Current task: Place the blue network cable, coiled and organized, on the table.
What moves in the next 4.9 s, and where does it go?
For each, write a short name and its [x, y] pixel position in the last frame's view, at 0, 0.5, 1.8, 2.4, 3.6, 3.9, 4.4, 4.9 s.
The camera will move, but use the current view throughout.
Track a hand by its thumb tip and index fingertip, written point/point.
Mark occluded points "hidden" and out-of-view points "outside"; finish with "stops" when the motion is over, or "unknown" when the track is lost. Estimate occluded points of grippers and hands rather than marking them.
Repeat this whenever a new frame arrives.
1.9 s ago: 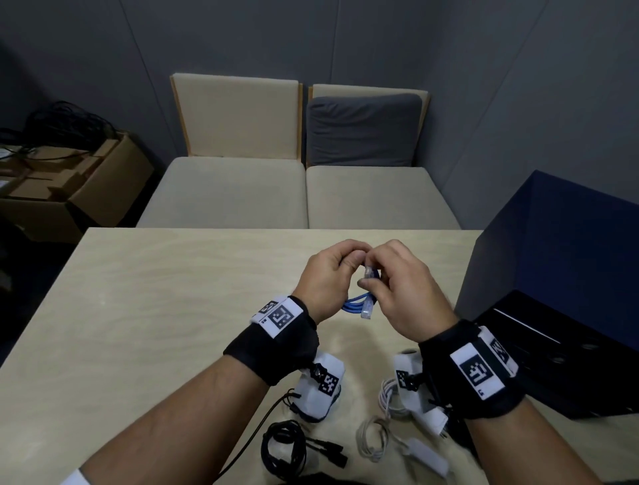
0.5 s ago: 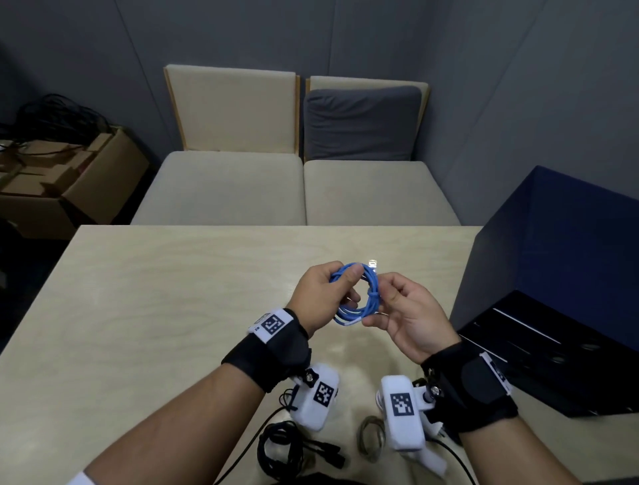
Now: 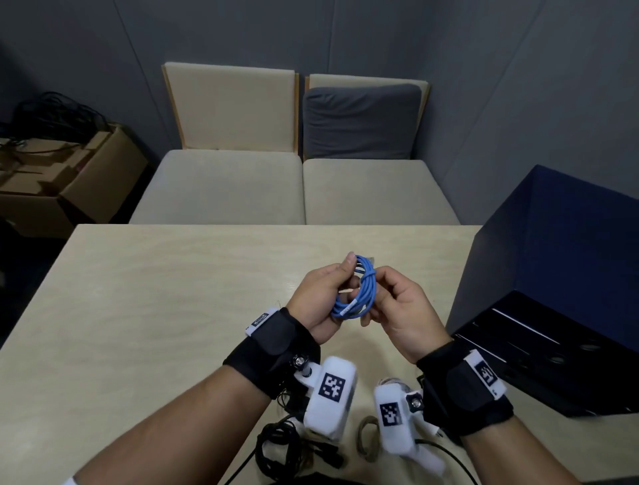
blue coiled network cable: [356, 289] [357, 296] [363, 298] [348, 347] [360, 318] [360, 313] [361, 305] [366, 297]
left hand: [356, 254]/[368, 271] [363, 265]/[367, 276] [349, 288]/[348, 285] [336, 343]/[332, 336] [354, 318]/[356, 306] [357, 312]/[357, 301] [357, 300]/[349, 299] [367, 303]/[370, 300]
right hand: [364, 282]/[356, 284] [360, 297]/[354, 298] [362, 303]/[369, 294] [347, 356]/[362, 344] [357, 319]/[362, 323] [359, 318]/[359, 320] [355, 304]/[353, 312] [367, 287]/[367, 296]

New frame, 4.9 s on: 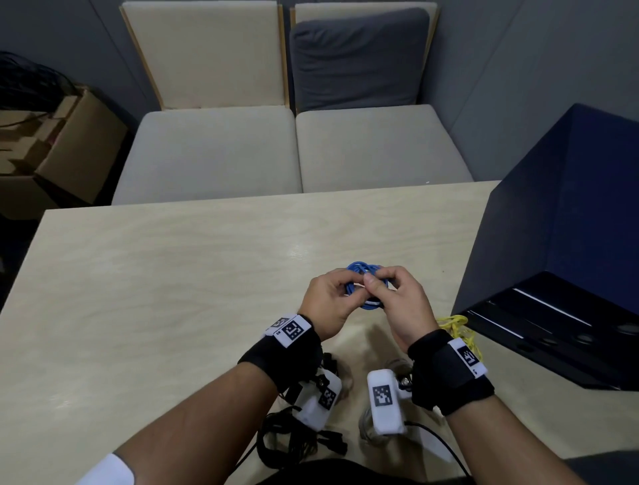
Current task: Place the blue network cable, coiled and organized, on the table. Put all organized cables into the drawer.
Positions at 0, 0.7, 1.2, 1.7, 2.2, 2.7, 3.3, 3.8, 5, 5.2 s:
blue coiled network cable: [365, 282] [371, 275] [365, 282] [360, 267] [350, 269] [352, 269] [361, 322] [358, 332] stops
yellow coiled network cable: [457, 329] [457, 329] [457, 329] [457, 329] [457, 329] [457, 329] [457, 329] [457, 329] [522, 370] [527, 371]
left hand: [367, 288]/[371, 285] [373, 295]/[381, 295] [368, 289]/[374, 258] [364, 276]/[366, 262] [357, 263]/[353, 260] [336, 269]/[333, 267] [350, 318]/[351, 305] [346, 328]/[344, 311] [457, 373]/[450, 310] [456, 384]/[451, 312]
right hand: [366, 273]/[367, 280] [367, 272]/[385, 294] [368, 264]/[361, 284] [350, 293]/[384, 292] [375, 290]/[382, 292] [385, 289]/[384, 290] [371, 318]/[372, 312] [373, 332]/[376, 316] [473, 329]/[468, 346] [464, 342]/[463, 345]

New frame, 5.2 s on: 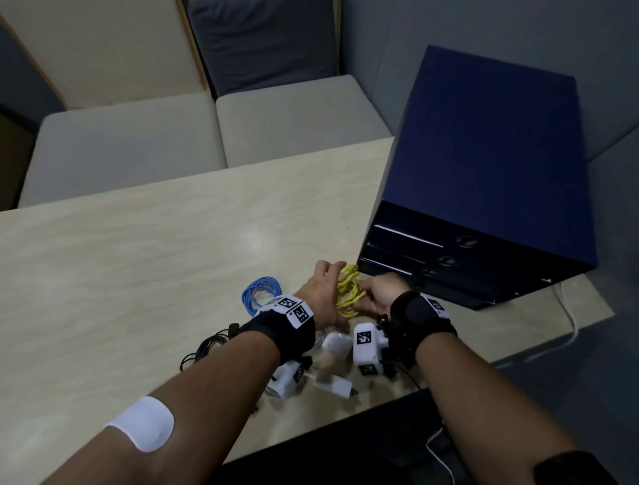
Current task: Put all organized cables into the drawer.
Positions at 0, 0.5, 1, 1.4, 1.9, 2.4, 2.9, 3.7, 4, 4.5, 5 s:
yellow coiled network cable: [348, 290] [291, 265] [196, 290] [171, 294] [146, 269] [139, 268] [156, 256] [146, 248] [151, 260] [150, 280] [138, 280]
left hand: [350, 327]/[343, 262] [293, 259]/[291, 243] [232, 269]/[230, 235] [214, 256]/[219, 237] [197, 239]/[194, 218] [205, 236]/[193, 213] [190, 237]/[186, 219] [194, 218]/[194, 201] [195, 236]/[209, 213] [185, 225]/[186, 217] [177, 202]/[182, 209]
right hand: [358, 287]/[355, 291] [337, 240]/[338, 242] [248, 247]/[249, 241] [230, 269]/[241, 249] [206, 219]/[213, 226] [201, 251]/[176, 236] [259, 219]/[250, 221] [205, 231]/[216, 218] [213, 237]/[221, 227] [222, 227]/[213, 239] [204, 221]/[197, 220]

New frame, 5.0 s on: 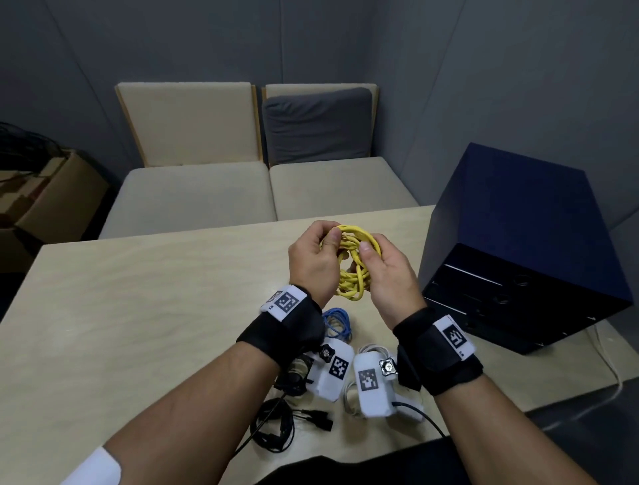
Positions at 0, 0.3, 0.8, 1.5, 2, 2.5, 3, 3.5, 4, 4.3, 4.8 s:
yellow coiled network cable: [354, 262] [352, 252] [343, 243] [354, 247] [353, 243] [363, 245] [372, 301] [411, 324] [418, 322] [418, 327] [405, 342]
navy drawer with white interior: [489, 335] [489, 335] [489, 335] [489, 335] [489, 335] [489, 335] [489, 335] [489, 335] [489, 335] [488, 329] [475, 343]
left hand: [334, 227]/[344, 231] [337, 220]/[349, 232] [314, 213]/[321, 227] [321, 219]/[347, 231] [323, 205]/[339, 223] [351, 233]/[355, 225] [357, 280]/[356, 278] [396, 304]/[397, 307] [403, 307]/[404, 308] [403, 310]/[403, 310] [391, 324]/[391, 323]
right hand: [361, 239]/[347, 241] [363, 233]/[351, 234] [352, 224]/[347, 214] [368, 224]/[357, 224] [360, 215]/[359, 215] [379, 217]/[376, 217] [398, 279]/[388, 284] [453, 339]/[451, 343] [453, 349]/[458, 325] [456, 352]/[460, 325] [444, 374]/[452, 361]

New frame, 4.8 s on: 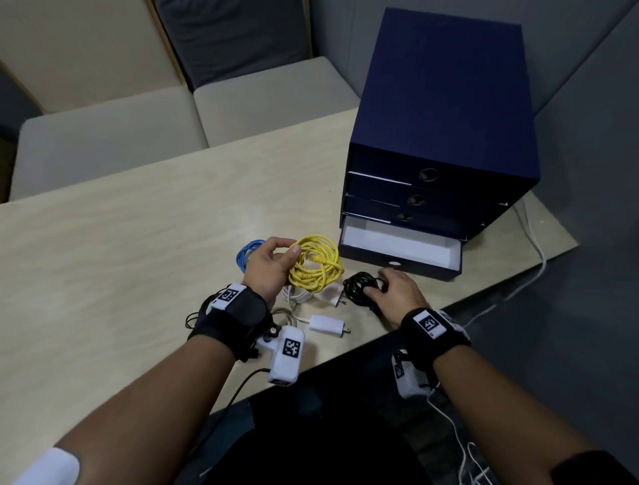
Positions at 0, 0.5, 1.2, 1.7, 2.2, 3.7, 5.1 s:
yellow coiled network cable: [315, 263] [263, 272] [292, 268] [251, 273] [308, 255] [370, 263] [361, 223]
navy drawer with white interior: [400, 249] [400, 249] [400, 249] [400, 249] [400, 248] [396, 269] [396, 269]
black bundled cable: [361, 288] [321, 281] [308, 282] stops
white charger with coiled cable: [326, 324] [326, 324] [327, 323] [281, 319] [246, 309] stops
left hand: [297, 247]/[298, 247] [246, 258]/[245, 258] [277, 253]/[276, 254] [235, 261]/[234, 260] [290, 239]/[289, 238] [358, 244]/[356, 245] [334, 249]/[336, 247]
right hand: [366, 286]/[378, 271] [319, 281]/[328, 269] [324, 342]/[328, 317] [283, 332]/[286, 314] [376, 267]/[389, 247] [381, 262]/[379, 267] [370, 228]/[373, 231]

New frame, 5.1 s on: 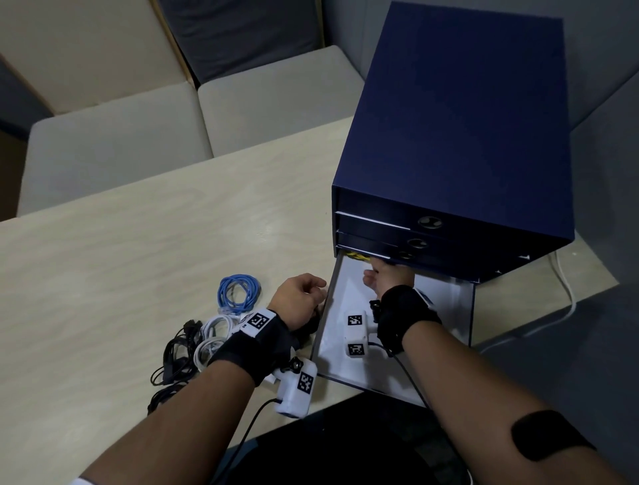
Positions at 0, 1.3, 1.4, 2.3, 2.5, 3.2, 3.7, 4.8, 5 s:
blue coiled network cable: [239, 293] [233, 294] [239, 291] [215, 270] [233, 279] [403, 285] [408, 266] [383, 274] [383, 274]
black bundled cable: [309, 328] [309, 328] [309, 328] [309, 328] [309, 328] [309, 328] [309, 328] [289, 316] [292, 308]
left hand: [322, 289]/[326, 286] [181, 299]/[188, 290] [192, 295]/[197, 286] [196, 276]/[193, 255] [215, 282]/[219, 258] [328, 291]/[335, 285] [316, 281]/[324, 275] [192, 303]/[201, 294] [206, 304]/[217, 293]
right hand: [367, 260]/[370, 264] [232, 288]/[239, 290] [236, 287]/[251, 279] [224, 265]/[226, 259] [237, 278]/[246, 273] [408, 295]/[412, 303] [416, 276]/[418, 271] [288, 310]/[296, 303] [297, 299]/[300, 296]

